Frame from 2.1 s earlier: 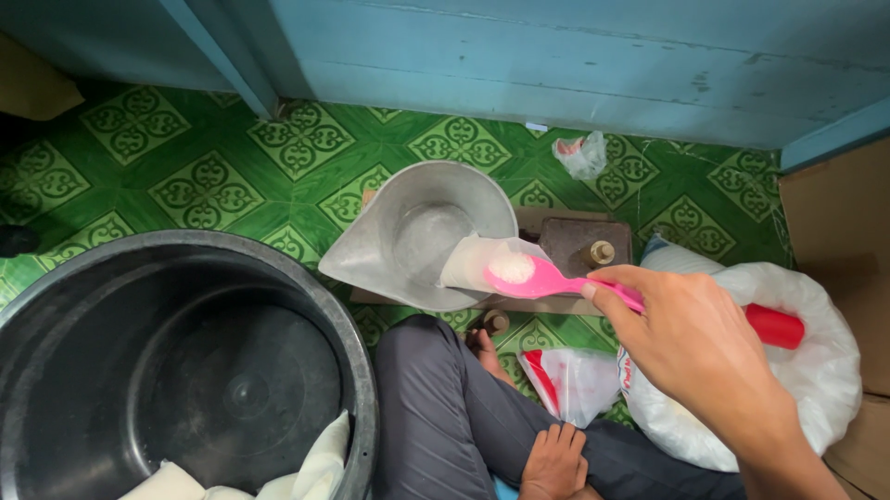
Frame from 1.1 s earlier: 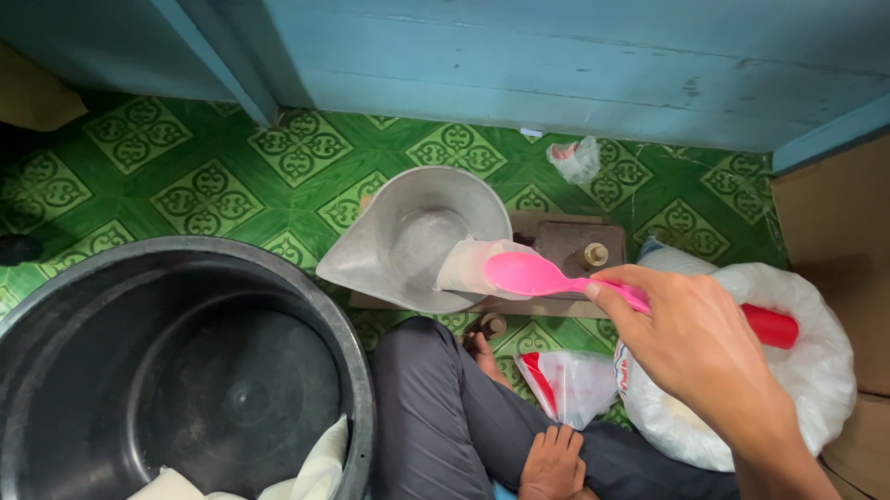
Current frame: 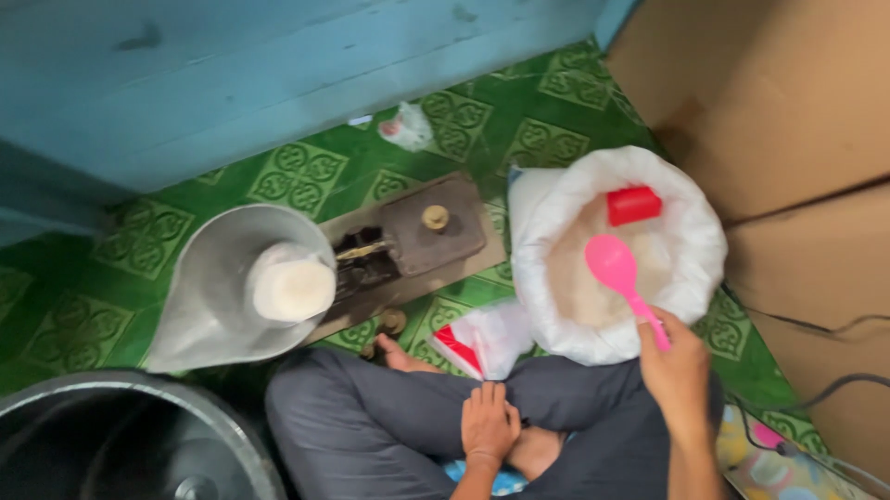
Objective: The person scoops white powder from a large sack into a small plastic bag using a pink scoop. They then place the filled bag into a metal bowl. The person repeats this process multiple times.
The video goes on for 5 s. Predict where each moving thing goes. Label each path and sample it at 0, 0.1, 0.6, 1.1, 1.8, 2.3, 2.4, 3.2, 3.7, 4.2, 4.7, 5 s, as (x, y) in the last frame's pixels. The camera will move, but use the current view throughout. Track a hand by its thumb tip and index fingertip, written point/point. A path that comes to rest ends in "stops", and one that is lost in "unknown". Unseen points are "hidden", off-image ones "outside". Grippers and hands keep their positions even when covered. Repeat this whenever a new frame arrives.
pink plastic scoop: (624, 285) (626, 298) (578, 300) (588, 293) (613, 289) (626, 288) (623, 286) (469, 293) (333, 313) (288, 307) (281, 302) (281, 299)
right hand: (645, 326)/(646, 309) (644, 337)/(642, 318) (580, 325)/(580, 316) (594, 321)/(591, 304) (630, 329)/(623, 316) (640, 328)/(645, 314) (638, 324)/(644, 311) (517, 327)/(514, 292) (359, 321)/(374, 304) (302, 307)/(329, 290) (293, 296)/(320, 291) (293, 298)/(319, 287)

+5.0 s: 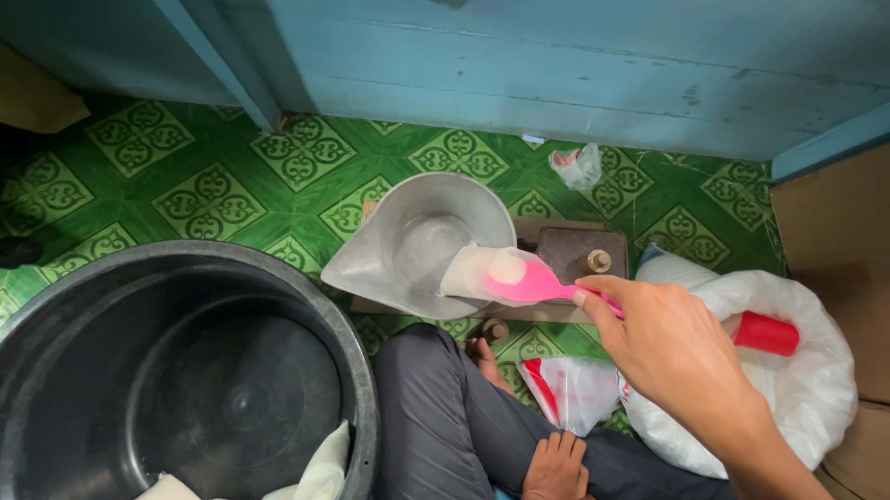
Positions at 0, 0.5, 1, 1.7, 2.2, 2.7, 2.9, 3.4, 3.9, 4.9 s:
pink plastic scoop: (549, 286) (555, 290) (595, 301) (803, 414) (732, 437) (703, 402) (718, 409) (759, 431) (780, 433) (709, 354)
right hand: (585, 294)/(580, 291) (593, 295)/(586, 296) (642, 318)/(626, 311) (823, 464)/(822, 450) (731, 473)/(728, 456) (701, 429)/(694, 410) (716, 444)/(709, 424) (768, 472)/(762, 452) (790, 479)/(786, 463) (765, 404)/(768, 381)

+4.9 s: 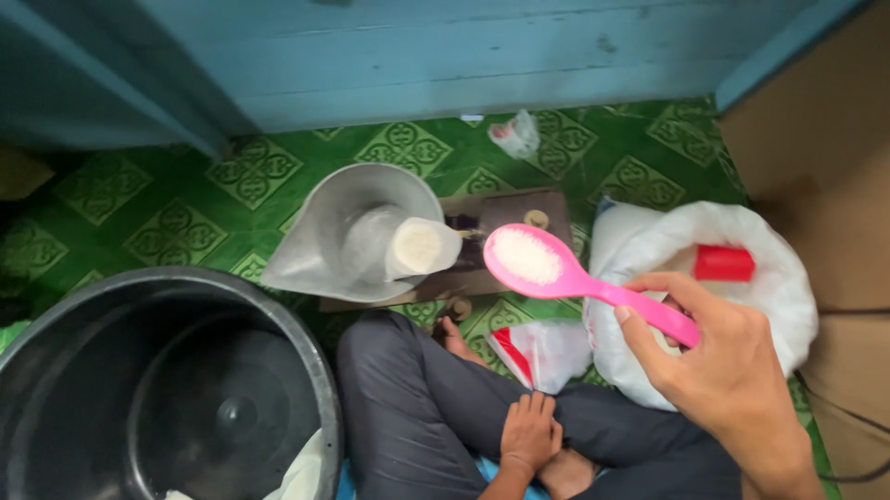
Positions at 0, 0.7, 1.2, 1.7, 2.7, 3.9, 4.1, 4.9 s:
pink plastic scoop: (577, 281) (357, 245) (341, 242) (332, 243) (497, 243) (694, 347) (717, 364) (523, 411)
left hand: (556, 424)/(549, 409) (555, 422)/(552, 410) (555, 422)/(552, 411) (555, 423)/(552, 410) (552, 426)/(545, 409) (551, 416)/(548, 406) (552, 418)/(550, 409) (414, 270)/(378, 265)
right hand: (627, 316)/(630, 295) (479, 257)/(484, 249) (454, 265)/(461, 242) (446, 267)/(453, 243) (571, 287)/(579, 256) (661, 375)/(648, 353) (658, 384)/(672, 363) (426, 245)/(428, 217)

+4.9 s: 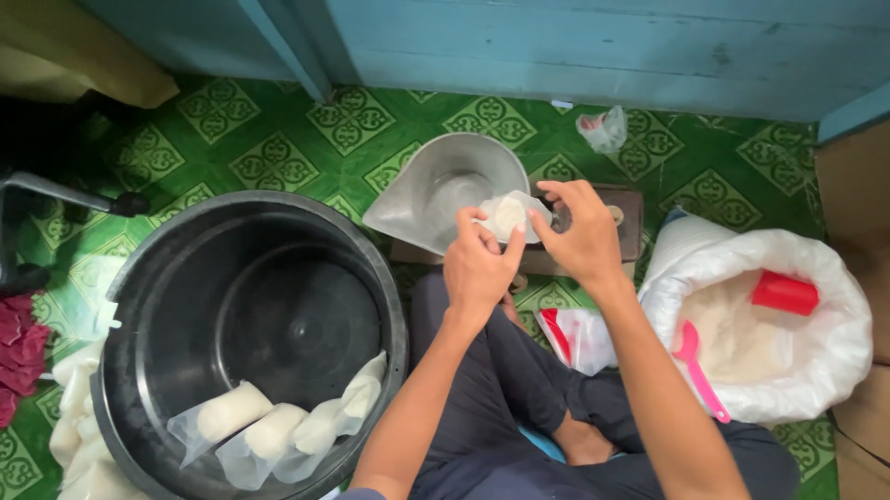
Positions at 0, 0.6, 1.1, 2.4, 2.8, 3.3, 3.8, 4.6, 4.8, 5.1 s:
pink plastic scoop: (697, 369) (697, 369) (697, 369) (766, 361) (760, 320) (799, 354) (806, 361) (819, 369) (817, 369) (811, 367)
left hand: (520, 232)/(485, 222) (478, 229)/(469, 218) (499, 232)/(488, 218) (474, 333)/(473, 324) stops
right hand: (532, 213)/(541, 188) (517, 179)/(508, 172) (535, 185)/(528, 177) (730, 393)/(731, 375) (701, 349)/(707, 327) (751, 388)/(749, 367) (761, 391)/(742, 384) (763, 392)/(762, 379) stops

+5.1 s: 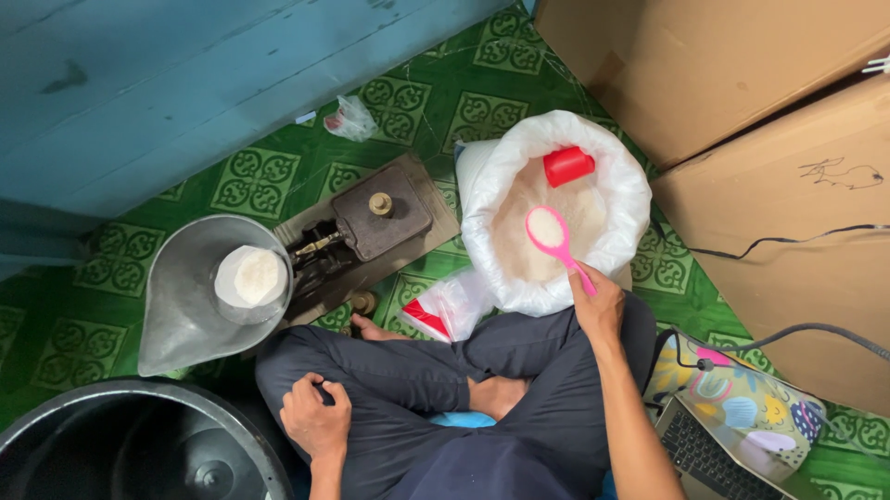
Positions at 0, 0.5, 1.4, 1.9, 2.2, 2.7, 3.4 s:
pink plastic scoop: (559, 249) (479, 249) (216, 288) (213, 286) (202, 292) (212, 284) (537, 254)
right hand: (575, 272)/(574, 262) (509, 271)/(514, 254) (249, 284)/(264, 266) (235, 281)/(253, 268) (244, 272)/(260, 283) (230, 275)/(256, 265) (560, 285)/(553, 265)

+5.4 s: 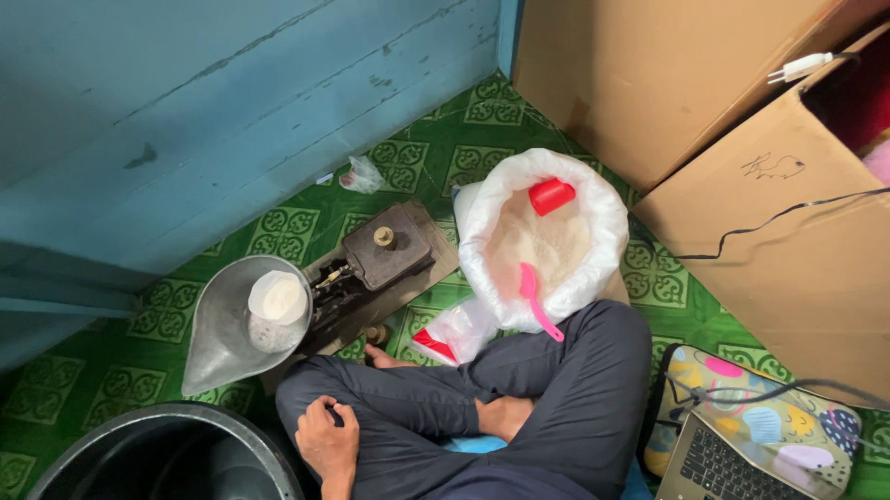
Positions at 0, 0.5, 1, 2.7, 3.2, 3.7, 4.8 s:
left hand: (335, 408)/(333, 405) (334, 409)/(334, 406) (333, 410)/(333, 410) outside/(215, 495) outside/(230, 499) outside outside
right hand: (851, 435)/(836, 422) (866, 127)/(839, 128) (735, 251)/(741, 255) (618, 410)/(634, 395) unknown

